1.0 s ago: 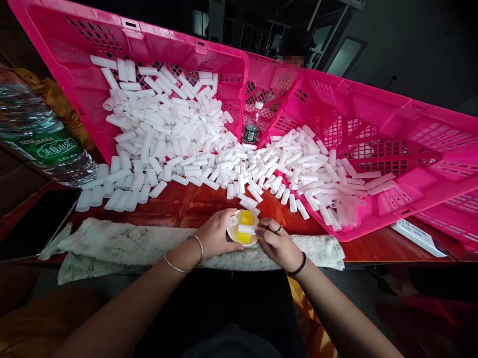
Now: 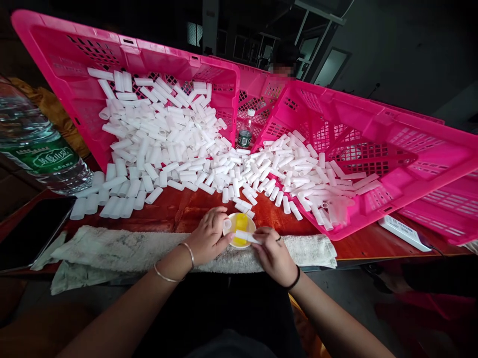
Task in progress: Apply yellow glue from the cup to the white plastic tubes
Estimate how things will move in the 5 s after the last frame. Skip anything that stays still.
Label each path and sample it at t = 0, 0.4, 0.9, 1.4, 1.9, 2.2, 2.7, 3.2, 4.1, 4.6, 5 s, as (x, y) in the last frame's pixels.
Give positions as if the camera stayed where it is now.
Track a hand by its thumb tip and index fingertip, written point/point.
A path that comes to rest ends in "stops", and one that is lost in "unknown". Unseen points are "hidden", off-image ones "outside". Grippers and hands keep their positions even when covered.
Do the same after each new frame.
white plastic tube: (248, 238) (260, 246) (276, 274) (338, 332) hidden hidden hidden hidden hidden hidden hidden
white plastic cap: (226, 226) (242, 246) (268, 282) (331, 331) hidden hidden hidden hidden hidden hidden hidden
white plastic tube: hidden hidden hidden hidden (285, 203) (265, 224) (250, 224) (247, 228) (260, 227) (271, 274) (336, 322)
white plastic cap: hidden hidden hidden (157, 190) (179, 209) (187, 213) (227, 220) (227, 220) (227, 221) (263, 281) (322, 323)
left hand: (233, 238)/(231, 222) (238, 249)/(241, 243) (276, 279)/(272, 300) (163, 193)/(158, 188) (181, 214)/(179, 206) (194, 216)/(193, 215) (237, 251)/(233, 215) (238, 252)/(234, 217) (225, 226)/(231, 217) (276, 290)/(271, 296) (173, 198)/(164, 196)
right hand: (258, 244)/(253, 238) (266, 248)/(262, 242) (275, 253)/(282, 275) (344, 305)/(358, 313) (287, 206)/(289, 206) (271, 227)/(264, 217) (252, 227)/(248, 224) (254, 230)/(252, 220) (266, 234)/(265, 227) (271, 257)/(276, 280) (327, 278)/(329, 280)

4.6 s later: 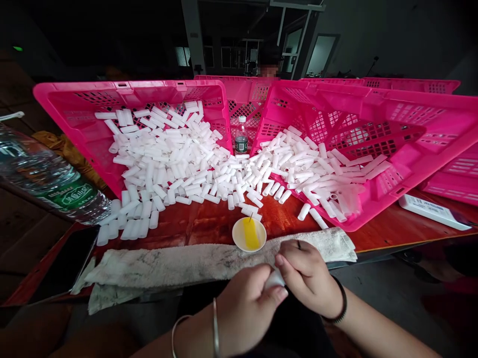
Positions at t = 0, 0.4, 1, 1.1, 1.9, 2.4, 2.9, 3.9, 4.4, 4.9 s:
white plastic tube: (279, 275) (361, 319) hidden hidden hidden hidden hidden hidden hidden hidden
white plastic cap: (272, 283) (346, 321) hidden hidden hidden hidden hidden hidden hidden hidden
white plastic tube: hidden hidden (264, 224) (257, 219) (257, 231) (259, 235) (258, 239) (278, 264) (366, 308) hidden
white plastic cap: hidden hidden (197, 230) (205, 230) (235, 230) (235, 229) (233, 229) (267, 279) (359, 321) hidden
white plastic cap: hidden hidden hidden hidden hidden hidden hidden hidden (145, 222) (172, 231)
left hand: (286, 291)/(283, 298) (181, 213)/(173, 213) (200, 232)/(200, 229) (208, 234)/(209, 229) (248, 255)/(241, 224) (248, 255)/(241, 224) (246, 249)/(238, 227) (277, 264)/(282, 285) (155, 220)/(145, 220) (181, 232)/(177, 231)
right hand: (274, 258)/(283, 281) (345, 273)/(347, 274) (274, 226)/(262, 214) (266, 225)/(255, 213) (261, 234)/(257, 230) (266, 239)/(261, 232) (269, 244)/(265, 240) (268, 236)/(282, 258) (356, 268)/(358, 274) (293, 219)/(295, 219)

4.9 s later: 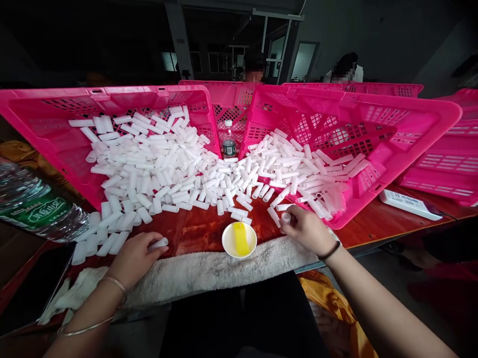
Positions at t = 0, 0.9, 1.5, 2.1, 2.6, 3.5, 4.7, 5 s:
white plastic tube: (286, 218) (246, 235) (248, 242) (251, 244) (262, 279) hidden hidden hidden
white plastic cap: (158, 244) (227, 233) (226, 234) (222, 234) (250, 288) hidden hidden hidden
white plastic tube: hidden hidden hidden hidden hidden (272, 213) (248, 235) (249, 242)
white plastic cap: hidden hidden hidden hidden hidden (187, 235) (226, 237) (226, 236)
left hand: (168, 244)/(164, 243) (243, 264)/(232, 229) (243, 263)/(232, 229) (234, 252)/(228, 233) (255, 289)/(258, 298) (185, 239)/(187, 238) (242, 263)/(231, 228) (243, 263)/(232, 228)
right hand: (282, 222)/(284, 222) (252, 239)/(248, 239) (254, 244)/(247, 237) (260, 249)/(256, 244) (258, 264)/(259, 275) (269, 215)/(273, 216) (254, 240)/(249, 232) (257, 245)/(251, 240)

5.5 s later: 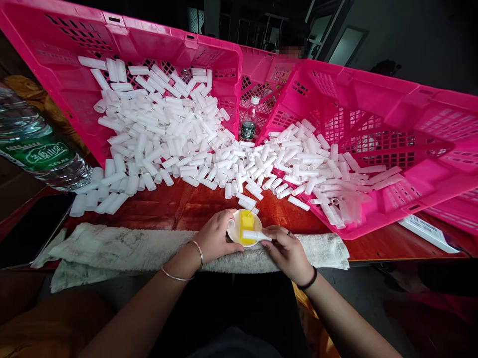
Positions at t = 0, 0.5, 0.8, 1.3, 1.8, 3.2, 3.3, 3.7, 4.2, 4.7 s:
white plastic tube: (257, 236) (263, 238) (268, 254) (324, 295) hidden hidden hidden hidden hidden hidden
white plastic cap: (231, 221) (238, 235) (254, 260) (304, 298) hidden hidden hidden hidden hidden hidden
white plastic tube: hidden hidden hidden hidden (288, 203) (256, 229) (255, 232) (257, 236) (260, 236) (274, 259)
white plastic cap: hidden hidden hidden hidden (192, 181) (231, 222) (230, 221) (230, 221) (225, 218) (257, 265)
left hand: (244, 251)/(239, 215) (237, 239)/(242, 227) (260, 263)/(258, 266) (248, 242)/(255, 222) (190, 184)/(193, 179) (242, 252)/(239, 216) (242, 252)/(238, 216) (242, 252)/(237, 215) (236, 234)/(233, 216) (264, 264)/(261, 277)
right hand: (265, 243)/(261, 236) (271, 244)/(270, 235) (274, 246)/(269, 255) (321, 281)/(327, 300) (287, 203)/(290, 204) (262, 233)/(257, 230) (262, 238)/(256, 236) (263, 242)/(258, 235) (269, 242)/(268, 241) (279, 251)/(276, 261)

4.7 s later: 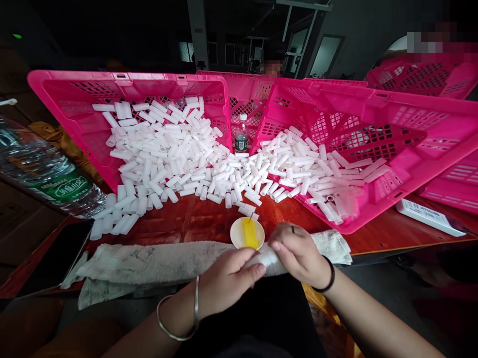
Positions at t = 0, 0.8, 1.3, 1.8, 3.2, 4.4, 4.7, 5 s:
white plastic tube: hidden hidden (257, 228) (255, 227) (261, 240) hidden hidden hidden
white plastic cap: hidden (218, 202) (213, 234) (236, 228) (233, 228) hidden hidden hidden
white plastic tube: hidden hidden hidden hidden hidden hidden (253, 196) (265, 224)
white plastic cap: hidden hidden hidden hidden hidden hidden (223, 209) (218, 223)
left hand: (262, 261)/(262, 274) (216, 206)/(218, 204) (208, 238)/(217, 232) (249, 259)/(238, 220) (245, 249)/(237, 221) (229, 195)/(230, 197) (223, 212)/(222, 206) (219, 224)/(221, 224)
right hand: (272, 247)/(272, 257) (289, 200)/(283, 203) (267, 231)/(255, 217) (260, 228)/(257, 224) (272, 245)/(267, 242) (279, 212)/(281, 223) (252, 190)/(256, 197) (269, 228)/(265, 222)

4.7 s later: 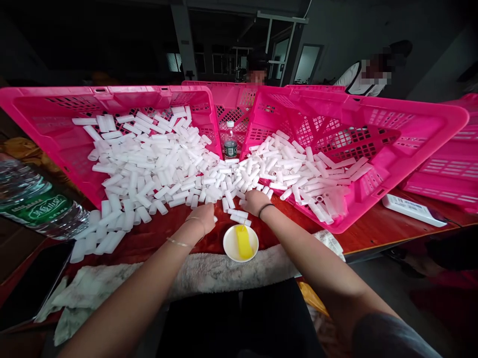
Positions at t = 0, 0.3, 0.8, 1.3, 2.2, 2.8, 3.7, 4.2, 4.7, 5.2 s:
white plastic tube: (243, 203) (256, 232) (249, 237) (250, 248) (254, 250) (253, 243) hidden hidden hidden hidden
white plastic cap: (214, 219) (209, 234) (227, 237) (227, 236) (227, 236) (233, 244) hidden hidden hidden hidden
white plastic tube: hidden hidden hidden hidden hidden hidden hidden (249, 231) (250, 234) (250, 244)
white plastic cap: hidden hidden hidden hidden hidden hidden hidden (203, 233) (227, 238) (227, 239)
white plastic cap: hidden hidden hidden hidden hidden hidden hidden (199, 223) (186, 247) (186, 247)
left hand: (215, 222)/(214, 216) (209, 236)/(213, 235) (243, 268)/(231, 234) (241, 266)/(232, 236) (243, 266)/(231, 235) (228, 246)/(233, 239) (200, 198)/(198, 197) (206, 236)/(208, 234) (241, 266)/(233, 233) (241, 264)/(234, 235)
right hand: (242, 197)/(246, 204) (261, 236)/(256, 230) (254, 239)/(249, 233) (255, 253)/(250, 250) (262, 256)/(257, 246) (259, 247)/(255, 240) (281, 205)/(278, 210) (258, 238)/(250, 231) (255, 235)/(252, 234) (257, 250)/(252, 249)

